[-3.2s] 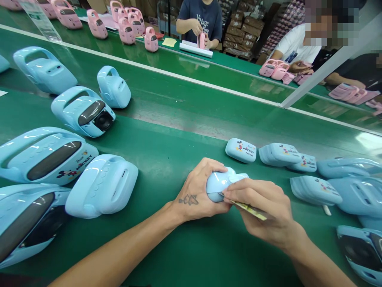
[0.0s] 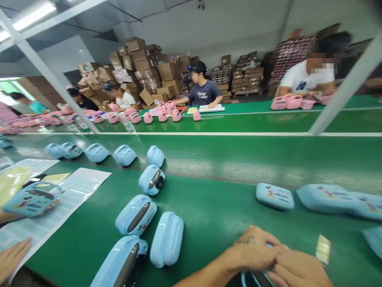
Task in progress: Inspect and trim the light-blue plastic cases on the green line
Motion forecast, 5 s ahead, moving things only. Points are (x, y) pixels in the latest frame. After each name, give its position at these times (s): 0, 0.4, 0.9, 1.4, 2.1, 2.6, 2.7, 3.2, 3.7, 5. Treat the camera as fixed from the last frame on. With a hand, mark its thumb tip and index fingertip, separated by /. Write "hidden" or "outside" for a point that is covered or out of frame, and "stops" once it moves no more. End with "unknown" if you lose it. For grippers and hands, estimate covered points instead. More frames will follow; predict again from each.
light-blue plastic case with handle: (260, 276) (272, 237) (289, 247) (294, 255) (298, 260) (296, 261) (296, 261) (296, 261) (293, 259) (290, 248)
flat metal blade: (323, 250) (323, 250) (320, 233) (370, 242) outside outside outside outside outside (350, 260)
left hand: (287, 257)/(287, 263) (252, 206)/(253, 204) (288, 265)/(283, 230) (309, 285)/(298, 245) outside/(310, 254) outside/(310, 254) outside/(311, 255) outside/(311, 256) outside/(309, 255) (296, 262)/(289, 234)
right hand: (269, 266)/(277, 286) (271, 256)/(284, 217) (312, 234)/(312, 223) (352, 237)/(347, 239) (312, 282)/(305, 286) (315, 283)/outside (313, 281)/(302, 286) (320, 283)/outside (313, 279)/outside outside

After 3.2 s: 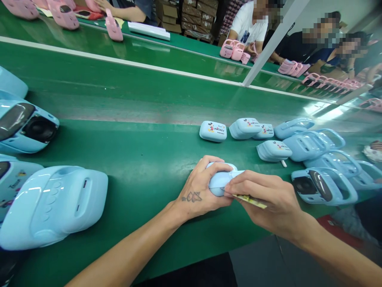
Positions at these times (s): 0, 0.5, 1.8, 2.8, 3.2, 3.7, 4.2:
light-blue plastic case with handle: (223, 181) (221, 180) (219, 173) (219, 173) (219, 175) (205, 162) (222, 181)
flat metal blade: (248, 199) (244, 198) (250, 168) stops
white-handled pick tool: (284, 164) (284, 164) (284, 164) (284, 164) (252, 172) (219, 180) hidden
left hand: (232, 201)/(234, 173) (233, 201)/(233, 172) (222, 182)/(221, 163) (224, 183)/(221, 161) (222, 185)/(220, 164) (213, 169)/(204, 150) (230, 194)/(226, 171)
right hand: (239, 189)/(230, 201) (235, 189)/(228, 202) (273, 161)/(279, 159) (229, 195)/(237, 187) (220, 189)/(226, 178) (219, 185)/(222, 190) (242, 186)/(236, 180)

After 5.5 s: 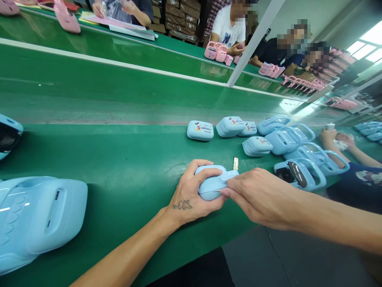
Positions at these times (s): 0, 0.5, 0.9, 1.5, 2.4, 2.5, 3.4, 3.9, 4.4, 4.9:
right hand: (224, 191)/(238, 204) (223, 190)/(237, 202) (223, 190)/(237, 202) (225, 190)/(242, 200) (228, 193)/(243, 206) (228, 194)/(242, 204) (228, 193)/(241, 198) (231, 198)/(246, 209) (242, 161)/(249, 179) (243, 161)/(237, 161)

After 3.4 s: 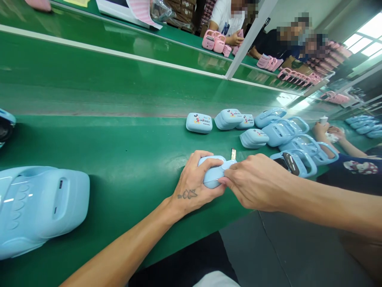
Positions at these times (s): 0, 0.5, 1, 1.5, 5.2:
left hand: (225, 182)/(223, 165) (225, 184)/(224, 167) (224, 183)/(223, 165) (223, 183)/(222, 164) (224, 180)/(220, 159)
right hand: (227, 181)/(238, 186) (229, 185)/(243, 195) (240, 151)/(246, 168) (240, 153)/(234, 153) (263, 162)/(246, 161)

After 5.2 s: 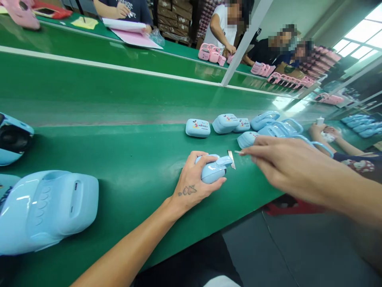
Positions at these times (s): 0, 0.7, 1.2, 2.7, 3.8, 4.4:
light-blue plastic case with handle: (214, 169) (199, 174) (190, 192) (198, 170) (203, 163) (202, 166)
left hand: (223, 180)/(218, 160) (201, 157)/(192, 150) (200, 169)/(201, 170) (192, 155)/(189, 144) (205, 176)/(199, 152) (206, 178)/(206, 157)
right hand: (257, 160)/(242, 161) (211, 167)/(208, 163) (202, 183)/(208, 189) (195, 183)/(204, 150) (246, 159)/(245, 155) (244, 156)/(237, 153)

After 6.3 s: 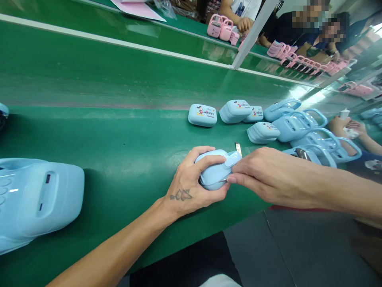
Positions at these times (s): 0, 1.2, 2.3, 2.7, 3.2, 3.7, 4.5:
light-blue plastic case with handle: (215, 169) (217, 172) (214, 167) (213, 166) (216, 167) (215, 168) (191, 201)
white-handled pick tool: hidden hidden (232, 183) (248, 173) (268, 184) (310, 193) (246, 201)
left hand: (227, 185)/(226, 163) (226, 186)/(227, 166) (223, 182)/(221, 158) (222, 180)/(219, 157) (224, 188)/(223, 154) (230, 208)/(234, 163) (205, 206)/(207, 184)
right hand: (228, 177)/(244, 189) (224, 182)/(248, 184) (230, 183)/(270, 201) (250, 179)/(238, 187) (265, 175)/(250, 161) (290, 178)/(279, 174) (247, 208)/(241, 190)

